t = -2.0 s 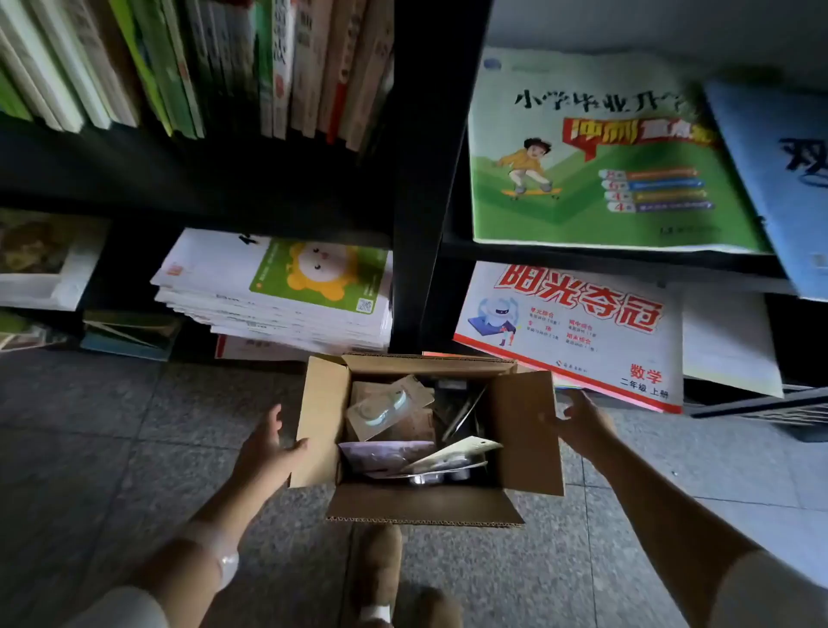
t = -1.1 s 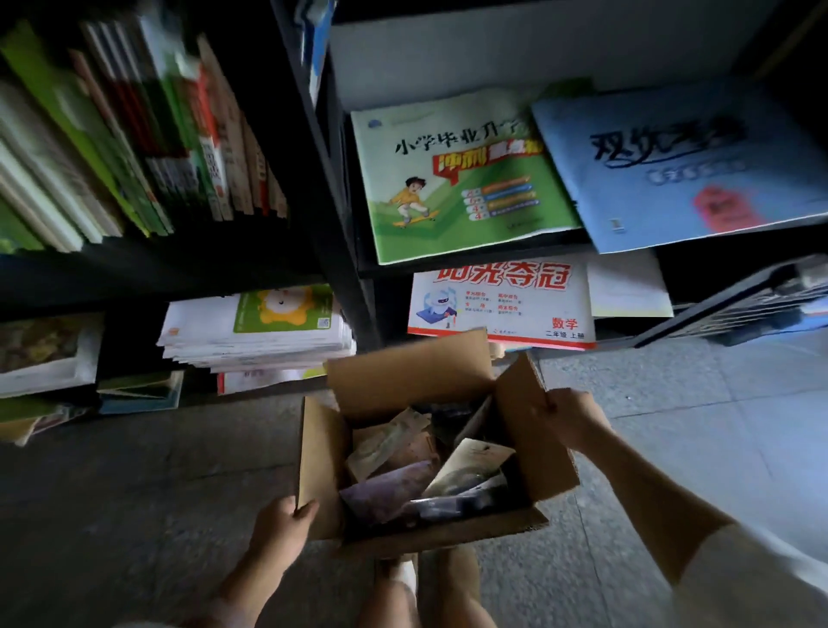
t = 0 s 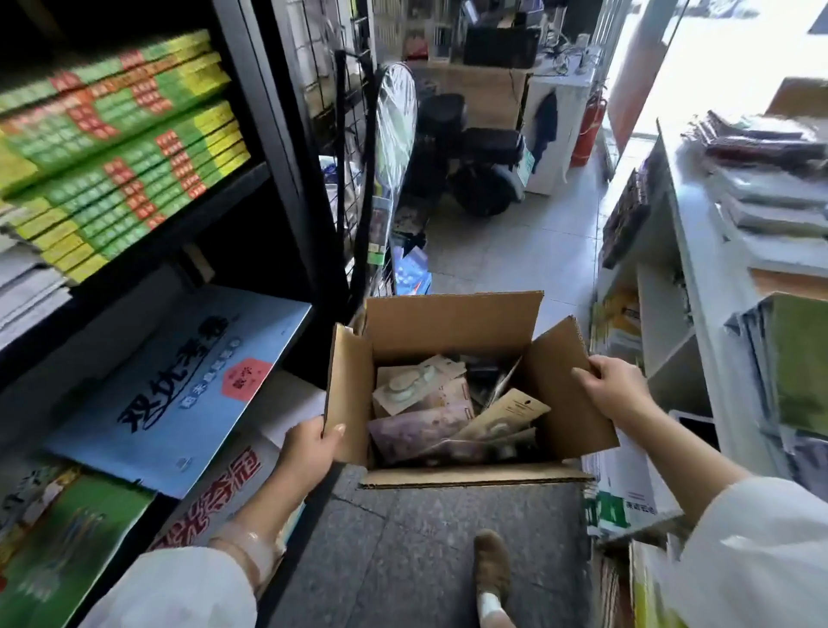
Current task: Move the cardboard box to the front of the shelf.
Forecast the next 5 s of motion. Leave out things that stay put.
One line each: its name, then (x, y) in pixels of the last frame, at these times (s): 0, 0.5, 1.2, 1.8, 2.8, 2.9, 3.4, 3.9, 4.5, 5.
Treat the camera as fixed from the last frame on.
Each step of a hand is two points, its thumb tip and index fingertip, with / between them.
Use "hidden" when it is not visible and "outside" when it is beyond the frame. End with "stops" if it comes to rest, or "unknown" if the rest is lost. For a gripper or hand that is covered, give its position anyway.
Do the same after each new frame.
open cardboard box: (459, 399) (525, 278) (524, 180) (474, 124) (323, 105) (312, 99) (274, 97) (232, 97) (143, 106) (64, 136)
left hand: (345, 426)/(338, 445) (440, 285)/(436, 295) (461, 196)/(458, 204) (438, 153)/(444, 156) (311, 131)/(318, 131) (303, 126)/(311, 125) (266, 115)/(271, 119) (223, 112)/(227, 112) (147, 127)/(153, 133) (81, 148)/(84, 147)
right hand: (574, 366)/(574, 369) (610, 245)/(609, 253) (582, 149)/(584, 158) (500, 98)/(504, 101) (321, 76)/(323, 83) (308, 71)/(309, 77) (262, 71)/(265, 77) (222, 77)/(228, 78) (126, 84)/(133, 84) (13, 121)/(10, 127)

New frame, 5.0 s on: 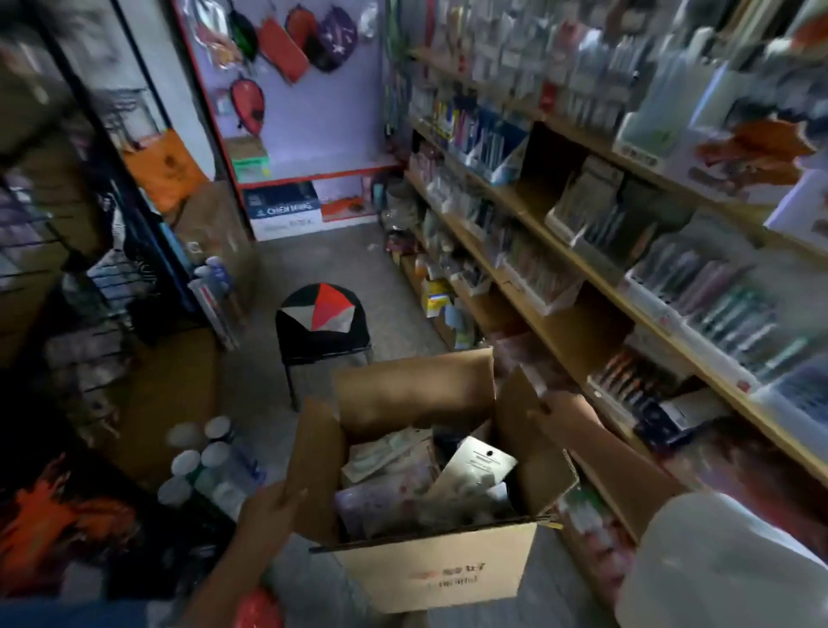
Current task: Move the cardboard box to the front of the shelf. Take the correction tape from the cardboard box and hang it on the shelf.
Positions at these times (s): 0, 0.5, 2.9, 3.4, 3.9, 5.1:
open cardboard box: (427, 482) (344, 309) (199, 278) (213, 309) (193, 321) (196, 309)
cream correction tape pack: (470, 473) (470, 473) (470, 473) (470, 473) (470, 473) (180, 298)
left hand: (304, 491)/(310, 498) (254, 349)/(254, 360) unknown
right hand: (527, 409)/(533, 403) (393, 241)/(402, 243) (191, 237)/(197, 240) (199, 277)/(207, 278) (180, 291)/(185, 295) (157, 289)/(160, 289)

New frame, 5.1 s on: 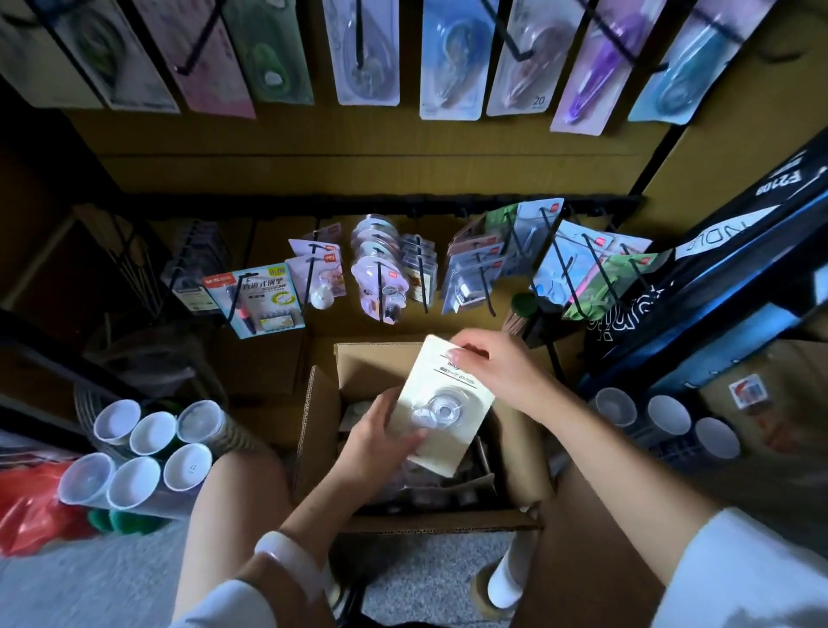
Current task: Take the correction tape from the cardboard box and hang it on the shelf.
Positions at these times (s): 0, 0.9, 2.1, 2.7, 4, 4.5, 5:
cream correction tape pack: (441, 405) (484, 269) outside outside outside outside outside
left hand: (425, 430)/(412, 395) (424, 314)/(420, 316) outside outside outside unknown
right hand: (448, 352)/(444, 360) (522, 290)/(512, 305) outside outside outside unknown

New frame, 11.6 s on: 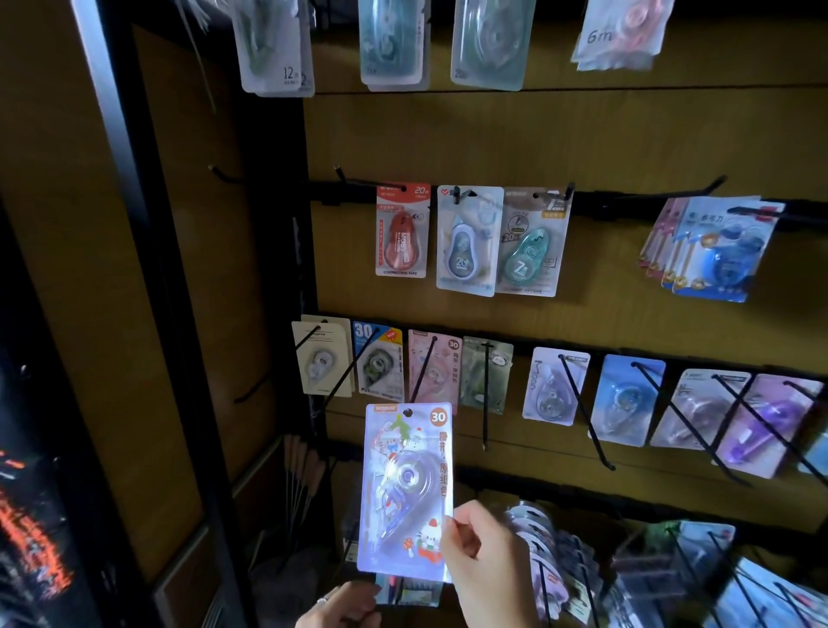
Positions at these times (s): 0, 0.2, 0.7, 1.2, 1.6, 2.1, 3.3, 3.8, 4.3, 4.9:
beige correction tape pack: hidden hidden hidden hidden outside outside outside hidden hidden (412, 491)

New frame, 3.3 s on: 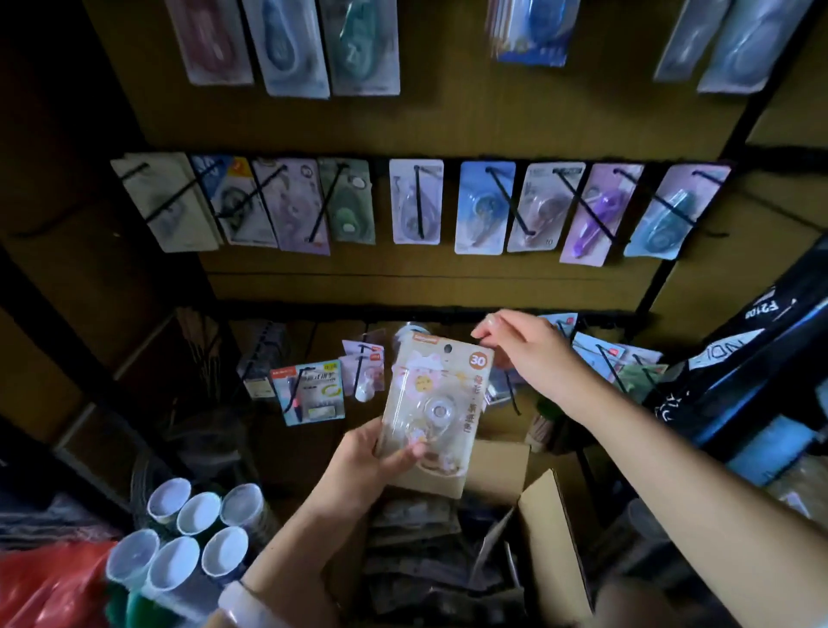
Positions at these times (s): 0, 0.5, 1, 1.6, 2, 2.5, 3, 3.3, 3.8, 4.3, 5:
beige correction tape pack: (435, 414) hidden hidden (247, 292) (236, 285) (281, 237) (290, 216) stops
pale lilac correction tape pack: hidden hidden hidden hidden hidden hidden hidden hidden (444, 550) (438, 550) (438, 476)

